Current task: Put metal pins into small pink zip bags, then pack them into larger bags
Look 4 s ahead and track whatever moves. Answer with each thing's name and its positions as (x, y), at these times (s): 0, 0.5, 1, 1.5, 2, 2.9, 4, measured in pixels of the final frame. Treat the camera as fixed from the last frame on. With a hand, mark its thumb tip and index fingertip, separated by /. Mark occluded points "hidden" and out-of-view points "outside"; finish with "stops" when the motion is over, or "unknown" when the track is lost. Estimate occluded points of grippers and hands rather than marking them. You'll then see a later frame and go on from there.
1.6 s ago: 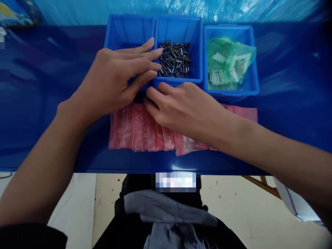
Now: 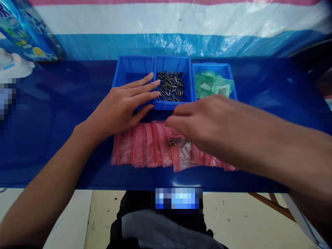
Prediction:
metal pin: hidden hidden hidden hidden hidden (168, 110) (173, 117)
left hand: (151, 108)/(164, 97) (148, 103)/(164, 97) (154, 108)/(161, 99) (155, 108)/(162, 101) (154, 113)/(161, 103) (165, 122)/(170, 108) (163, 124)/(162, 116)

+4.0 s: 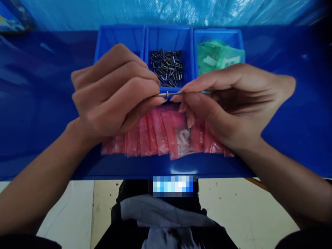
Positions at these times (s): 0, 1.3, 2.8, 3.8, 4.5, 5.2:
metal pin: hidden hidden (177, 103) (171, 105) (175, 102) (178, 102)
left hand: (156, 105)/(155, 95) (150, 102)/(153, 76) (170, 115)/(180, 101) unknown

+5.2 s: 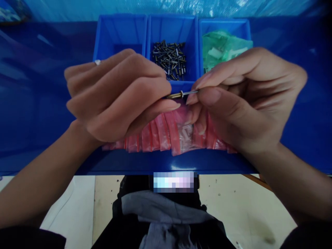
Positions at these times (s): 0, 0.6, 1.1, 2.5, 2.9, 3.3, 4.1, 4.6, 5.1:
metal pin: hidden hidden hidden hidden hidden (184, 103) (179, 87) (180, 83) hidden
left hand: (173, 104)/(165, 87) (150, 91)/(157, 79) (152, 87)/(155, 73) (150, 89)/(156, 75) (157, 96)/(162, 67) (179, 116)/(179, 99) (161, 93)/(166, 84) (158, 86)/(154, 95) (154, 82)/(155, 77)
right hand: (192, 96)/(200, 77) (193, 92)/(200, 76) (190, 109)/(180, 109) (186, 101)/(181, 110) (179, 109)/(170, 104) (178, 103)/(193, 102) (198, 92)/(198, 76) (166, 118)/(167, 66) (203, 98)/(194, 101)

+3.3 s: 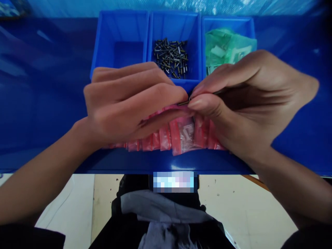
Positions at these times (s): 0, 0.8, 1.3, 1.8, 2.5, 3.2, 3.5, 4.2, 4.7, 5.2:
blue bin of metal pins: (175, 48) (175, 48) (175, 48) (175, 48) (167, 43) (169, 43) (170, 45) (176, 52) stops
empty blue bin: (121, 45) (121, 45) (121, 45) (121, 45) (112, 29) (115, 28) (115, 28) (120, 32) stops
metal pin: (186, 102) (182, 84) (182, 80) hidden hidden hidden hidden hidden hidden hidden
left hand: (181, 115)/(181, 97) (163, 91)/(167, 81) (160, 84)/(155, 92) (155, 80)/(156, 75) (157, 79)/(151, 67) (153, 83)/(152, 69) (151, 84)/(151, 74) (153, 91)/(157, 81) (155, 90)/(159, 79) (168, 105)/(168, 95)
right hand: (180, 101)/(195, 101) (201, 89)/(201, 73) (167, 117)/(168, 63) (205, 97)/(195, 99) (192, 106)/(177, 90) (190, 108)/(178, 101) (177, 119)/(169, 122) (202, 87)/(195, 77) (192, 112)/(185, 117) (192, 93)/(191, 86)

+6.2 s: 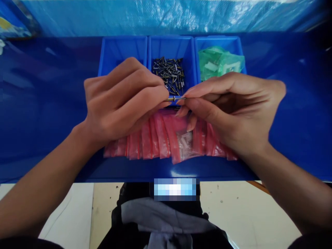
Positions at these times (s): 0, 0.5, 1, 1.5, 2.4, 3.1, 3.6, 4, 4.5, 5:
metal pin: (175, 99) (166, 77) hidden hidden hidden hidden hidden hidden hidden hidden
metal pin: hidden hidden hidden (180, 104) (188, 102) (182, 113) (179, 108) (179, 105) (179, 104) hidden
left hand: (162, 103)/(161, 96) (152, 85)/(153, 81) (158, 100)/(152, 94) (165, 115)/(170, 101) (161, 111)/(166, 108) (168, 119)/(173, 109) (166, 111)/(169, 105) (166, 110)/(163, 105) (165, 99)/(159, 104) (155, 96)/(154, 94)

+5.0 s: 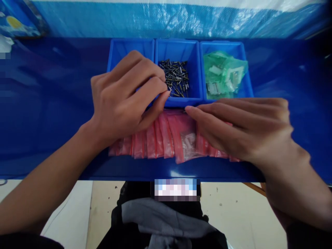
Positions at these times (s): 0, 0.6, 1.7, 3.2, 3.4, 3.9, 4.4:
metal pin: hidden hidden hidden (183, 105) (188, 80) hidden hidden
left hand: (162, 97)/(161, 95) (161, 95)/(159, 95) (174, 111)/(181, 108) (170, 106)/(169, 104) (161, 97)/(164, 88) (158, 104)/(162, 89) (121, 85)/(122, 79)

